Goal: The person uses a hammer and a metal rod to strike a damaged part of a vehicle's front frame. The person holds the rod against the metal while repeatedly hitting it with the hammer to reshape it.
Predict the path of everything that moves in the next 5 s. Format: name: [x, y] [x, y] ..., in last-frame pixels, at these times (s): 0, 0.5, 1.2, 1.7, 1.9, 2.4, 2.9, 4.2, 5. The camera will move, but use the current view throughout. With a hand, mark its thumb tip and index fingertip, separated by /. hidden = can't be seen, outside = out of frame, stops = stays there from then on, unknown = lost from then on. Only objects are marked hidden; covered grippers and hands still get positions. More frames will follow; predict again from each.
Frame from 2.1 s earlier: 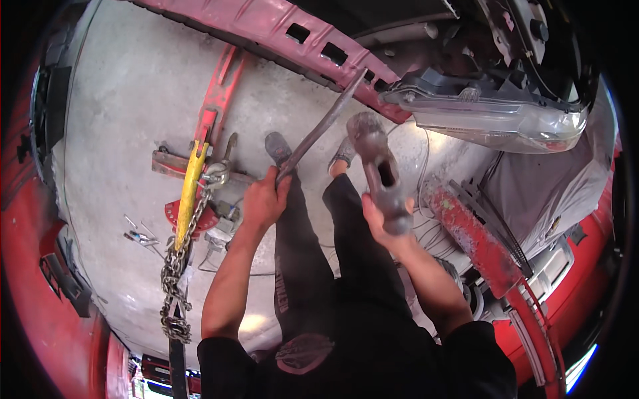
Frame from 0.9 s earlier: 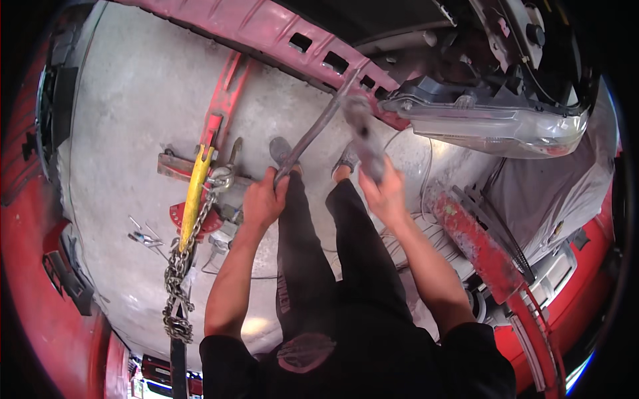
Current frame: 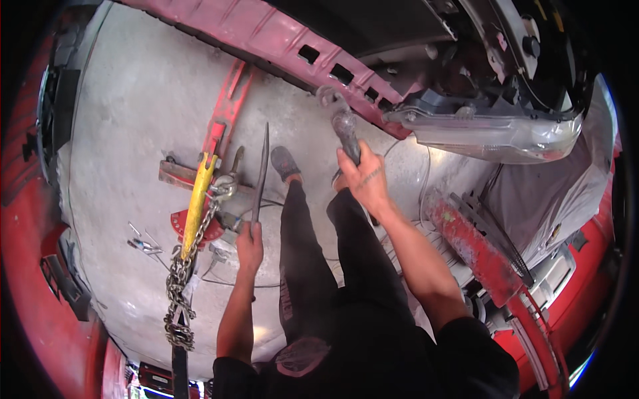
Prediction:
ball-peen hammer with metal handle: [350, 145] [351, 135] [411, 229] [415, 228] [408, 231] [383, 243] [402, 256] [341, 101] [322, 76]
long metal rod with flat chisel tip: [257, 204] [262, 223] [298, 245] [335, 266] [330, 267] [295, 257] [273, 220] [256, 216] [268, 216]
left hand: [257, 221]/[256, 228] [262, 235]/[265, 247] [307, 252]/[301, 252] [343, 266]/[339, 267] [340, 269]/[336, 261] [300, 266]/[286, 249] [258, 202]/[273, 187] [233, 173]/[256, 168] [246, 194]/[263, 174]
right hand: [343, 148]/[351, 152] [338, 141]/[349, 144] [389, 221]/[394, 222] [404, 234]/[407, 229] [398, 237]/[400, 231] [376, 251]/[379, 244] [398, 274]/[396, 257] [326, 104]/[339, 114] [309, 86]/[332, 89]

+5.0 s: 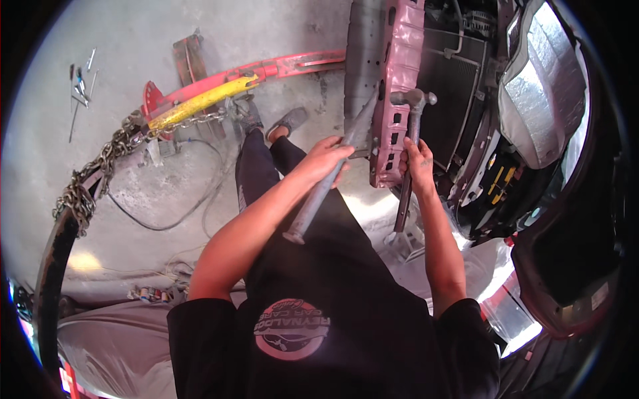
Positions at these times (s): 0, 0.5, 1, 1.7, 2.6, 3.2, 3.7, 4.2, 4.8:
ball-peen hammer with metal handle: [412, 142] [427, 137] [438, 103] [433, 87] [392, 52] [403, 56] [393, 56] [374, 49] [362, 49]
long metal rod with flat chisel tip: [335, 167] [326, 162] [335, 155] [342, 147] [346, 144] [349, 151] [335, 142] [350, 143] [361, 149]
left hand: [352, 148]/[353, 146] [326, 171]/[324, 153] [335, 167]/[329, 151] [340, 156]/[341, 153] [353, 145]/[348, 144] [350, 146]/[353, 153] [344, 136]/[344, 143] [360, 138]/[357, 129] [367, 142]/[365, 134]
right hand: [405, 139]/[408, 148] [422, 136]/[422, 145] [433, 105]/[435, 113] [426, 92]/[432, 95] [396, 58]/[384, 40] [411, 65]/[401, 47] [398, 64]/[391, 47] [384, 51]/[361, 41] [370, 48]/[347, 45]

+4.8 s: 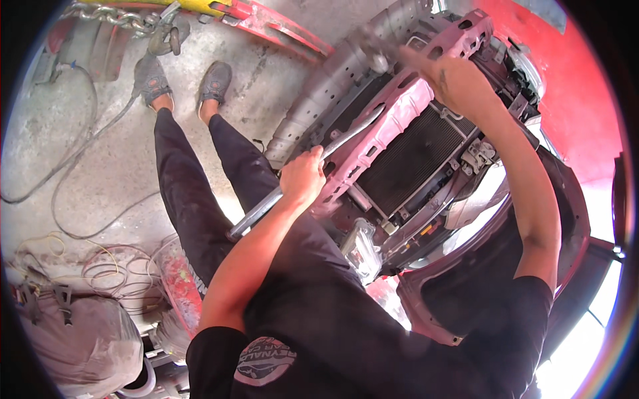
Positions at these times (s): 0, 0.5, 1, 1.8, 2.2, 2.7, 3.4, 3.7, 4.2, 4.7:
ball-peen hammer with metal handle: [419, 66] [419, 69] [424, 70] [426, 112] [402, 197] [410, 188] [433, 167] [436, 152] [433, 165] [445, 169]
long metal rod with flat chisel tip: [306, 168] [298, 166] [301, 165] [285, 166] [292, 178] [384, 135] [434, 130] [443, 138] [442, 145] [439, 144]
left hand: [320, 162]/[318, 151] [315, 158]/[316, 146] [314, 159]/[315, 150] [293, 171]/[291, 151] [318, 178]/[311, 138] [421, 118]/[394, 104] [464, 102]/[436, 100] [467, 102]/[447, 107] [464, 108]/[441, 111] [463, 103]/[439, 105]
right hand: [430, 72]/[405, 48] [428, 77]/[404, 50] [433, 80]/[407, 61] [424, 132]/[433, 118] [399, 204]/[391, 204] [409, 190]/[400, 190] [434, 166]/[421, 163] [438, 147]/[430, 150] [436, 161]/[424, 157] [445, 163]/[434, 161]

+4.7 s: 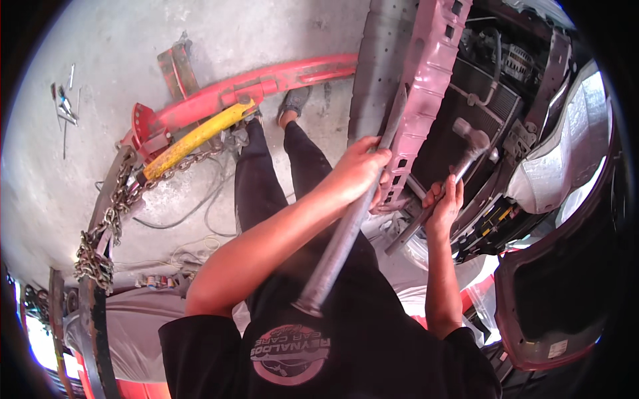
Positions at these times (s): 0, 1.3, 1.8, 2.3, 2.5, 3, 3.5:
ball-peen hammer with metal handle: [455, 177] [451, 176] [449, 176] [449, 173] [437, 164] [428, 159] [424, 162]
long metal rod with flat chisel tip: [363, 197] [317, 173] [316, 167] [315, 170] [316, 171] [315, 165] [321, 180]
left hand: [392, 148]/[392, 143] [356, 137]/[360, 136] [356, 131]/[358, 133] [354, 131]/[356, 132] [359, 133]/[359, 137] [358, 128]/[358, 132] [351, 154]/[351, 149]
right hand: [452, 172]/[445, 169] [445, 177]/[444, 164] [444, 174]/[441, 166] [443, 170]/[440, 163] [428, 159]/[427, 158] [425, 153]/[424, 153] [418, 162]/[414, 164]

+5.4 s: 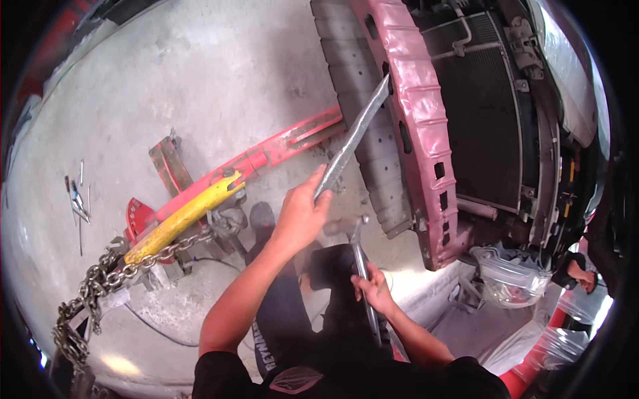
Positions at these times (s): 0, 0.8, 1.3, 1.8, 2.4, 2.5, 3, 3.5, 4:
ball-peen hammer with metal handle: [362, 274] [361, 198] [357, 192] [361, 193] [366, 193] [368, 192] [376, 178] stops
long metal rod with flat chisel tip: [321, 188] [320, 190] [304, 187] [319, 187] [329, 192] [337, 196] [355, 182] [348, 180] [353, 172]
left hand: [329, 195]/[323, 166] [331, 197]/[326, 171] [328, 193]/[318, 160] [340, 194]/[334, 176] [351, 194]/[342, 187] [357, 198]/[350, 189] [362, 191]/[360, 180] [356, 195]/[352, 184] [359, 186]/[356, 177]
right hand: [354, 280]/[355, 274] [359, 197]/[352, 189] [360, 185]/[353, 181] [359, 191]/[355, 183] [363, 195]/[359, 185] [364, 193]/[359, 183] [378, 169]/[371, 160] stops

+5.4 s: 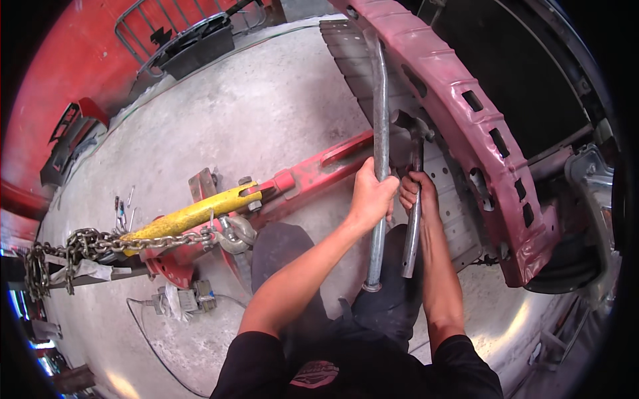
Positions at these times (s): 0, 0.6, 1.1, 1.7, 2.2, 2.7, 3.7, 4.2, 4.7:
ball-peen hammer with metal handle: [416, 182] [426, 183] [417, 186] [416, 176] [408, 199] [408, 208] [407, 214] [389, 243] [378, 254]
long metal rod with flat chisel tip: [381, 160] [382, 159] [382, 158] [379, 160] [357, 177] [355, 194] [347, 242] [293, 251] [304, 188]
left hand: [392, 179]/[388, 171] [393, 180]/[389, 170] [393, 180]/[388, 172] [391, 179]/[385, 172] [377, 186]/[368, 179] [375, 212]/[361, 205] [363, 253]/[352, 236] [305, 253]/[305, 233] [312, 197]/[312, 194]
right hand: [412, 170]/[409, 170] [423, 170]/[422, 169] [413, 172]/[413, 177] [408, 166]/[404, 161] [400, 195]/[397, 187] [401, 214]/[398, 199] [398, 218]/[396, 200] [382, 241]/[380, 242] [372, 252]/[369, 247]

